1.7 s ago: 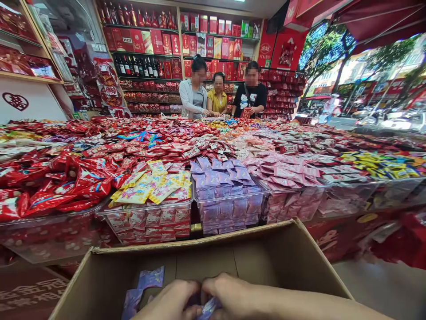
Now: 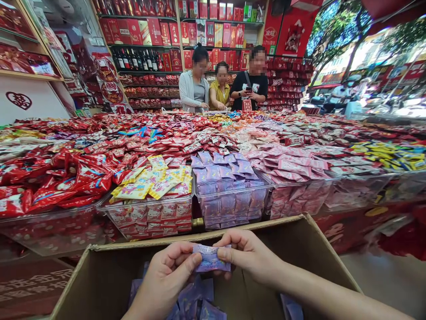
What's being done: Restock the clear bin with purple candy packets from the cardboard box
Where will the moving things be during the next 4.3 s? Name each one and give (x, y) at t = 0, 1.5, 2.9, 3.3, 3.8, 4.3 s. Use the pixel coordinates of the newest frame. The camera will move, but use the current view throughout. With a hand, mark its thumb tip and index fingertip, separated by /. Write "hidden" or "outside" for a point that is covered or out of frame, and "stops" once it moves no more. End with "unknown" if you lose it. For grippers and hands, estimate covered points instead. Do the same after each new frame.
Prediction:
purple candy packet: (211, 259) (210, 253) (211, 169) (213, 168) (214, 174) (210, 178)
left hand: (204, 254)/(204, 253) (213, 260)/(201, 222) (207, 169)/(207, 165) (205, 169)/(210, 166) (209, 175)/(214, 172) (207, 177)/(213, 178)
right hand: (217, 253)/(216, 254) (216, 270)/(205, 237) (226, 175)/(223, 178) (226, 171)/(226, 174) (224, 177)/(223, 179) (228, 183)/(228, 185)

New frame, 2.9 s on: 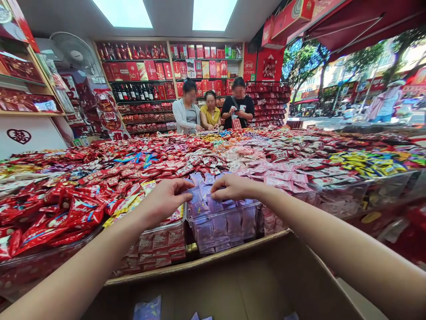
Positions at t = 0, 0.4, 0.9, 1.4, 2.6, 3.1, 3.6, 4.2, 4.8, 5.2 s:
purple candy packet: (202, 193) (203, 191) (204, 197) (201, 202) (195, 191) (175, 187) (182, 192) (194, 193) (196, 201) (198, 203)
left hand: (196, 194)/(197, 189) (196, 193)/(201, 189) (199, 199)/(205, 196) (197, 201)/(203, 201) (192, 189)/(193, 190) (173, 184)/(173, 184) (177, 188)/(179, 188) (190, 189)/(188, 192) (200, 201)/(198, 196) (198, 202)/(197, 194)
right hand: (216, 197)/(214, 200) (215, 193)/(216, 195) (214, 199)/(214, 201) (218, 204)/(219, 207) (211, 205)/(207, 206) (208, 213)/(201, 214) (211, 221)/(206, 213) (211, 209)/(211, 203) (199, 204)/(201, 201) (204, 204)/(203, 200)

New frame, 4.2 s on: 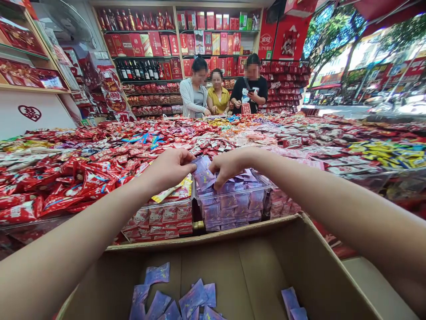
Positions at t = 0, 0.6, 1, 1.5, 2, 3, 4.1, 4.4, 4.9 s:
purple candy packet: (203, 172) (205, 180) (207, 182) (211, 183) (215, 182) (216, 185) (212, 186) (215, 172) (217, 182)
left hand: (199, 168)/(196, 170) (209, 179)/(207, 175) (207, 181)/(206, 173) (207, 204)/(210, 177) (208, 204)/(212, 177) (205, 196)/(215, 187) (208, 191)/(210, 191) (209, 187)/(210, 181) (217, 188)/(218, 181)
right hand: (219, 189)/(219, 184) (208, 182)/(210, 180) (213, 183)/(212, 179) (216, 182)/(216, 178) (219, 183)/(218, 179) (220, 186)/(220, 181) (222, 187)/(220, 189) (219, 168)/(223, 175) (225, 190)/(226, 187)

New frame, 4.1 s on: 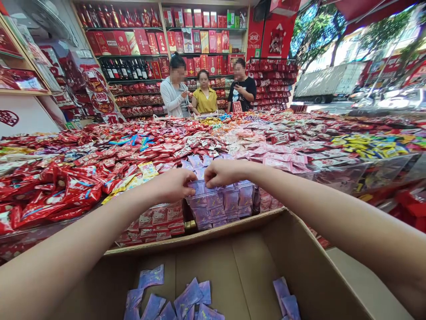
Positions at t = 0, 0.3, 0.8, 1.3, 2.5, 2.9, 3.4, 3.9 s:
purple candy packet: (200, 186) (202, 173) (205, 182) (209, 179) (218, 178) (220, 173) (218, 173) (217, 184)
left hand: (196, 192)/(199, 191) (196, 187)/(198, 181) (205, 188)/(206, 181) (213, 187)/(209, 193) (227, 190)/(215, 158) (220, 182)/(221, 167) (212, 184)/(212, 186) (213, 186)/(213, 188)
right hand: (210, 187)/(208, 189) (206, 168)/(211, 175) (213, 189)/(215, 186) (216, 188)/(217, 186) (212, 168)/(212, 166) (224, 169)/(221, 169) (227, 175)/(224, 174) (228, 185)/(225, 184)

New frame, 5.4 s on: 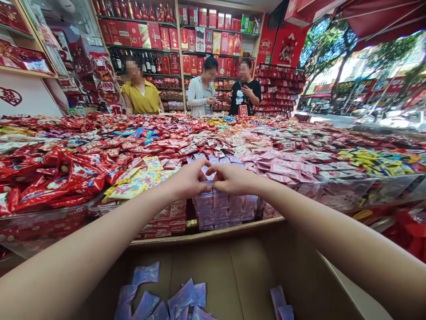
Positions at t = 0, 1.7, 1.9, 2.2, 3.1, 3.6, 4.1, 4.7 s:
purple candy packet: hidden hidden hidden (224, 282) (220, 259) (225, 267) (264, 165) (251, 177)

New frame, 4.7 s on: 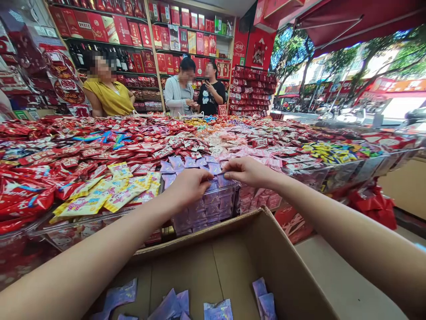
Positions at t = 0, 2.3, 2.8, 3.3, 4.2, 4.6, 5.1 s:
purple candy packet: hidden hidden (176, 282) (187, 254) (181, 259) (192, 221) (174, 186)
purple candy packet: hidden hidden (199, 302) (178, 288) (161, 285) (167, 271) (161, 260)
left hand: (210, 183)/(216, 180) (187, 299)/(194, 300) (179, 289)/(190, 247) (191, 271)/(197, 272) (177, 252)/(188, 274) (168, 250)/(185, 260) (165, 243)/(174, 245)

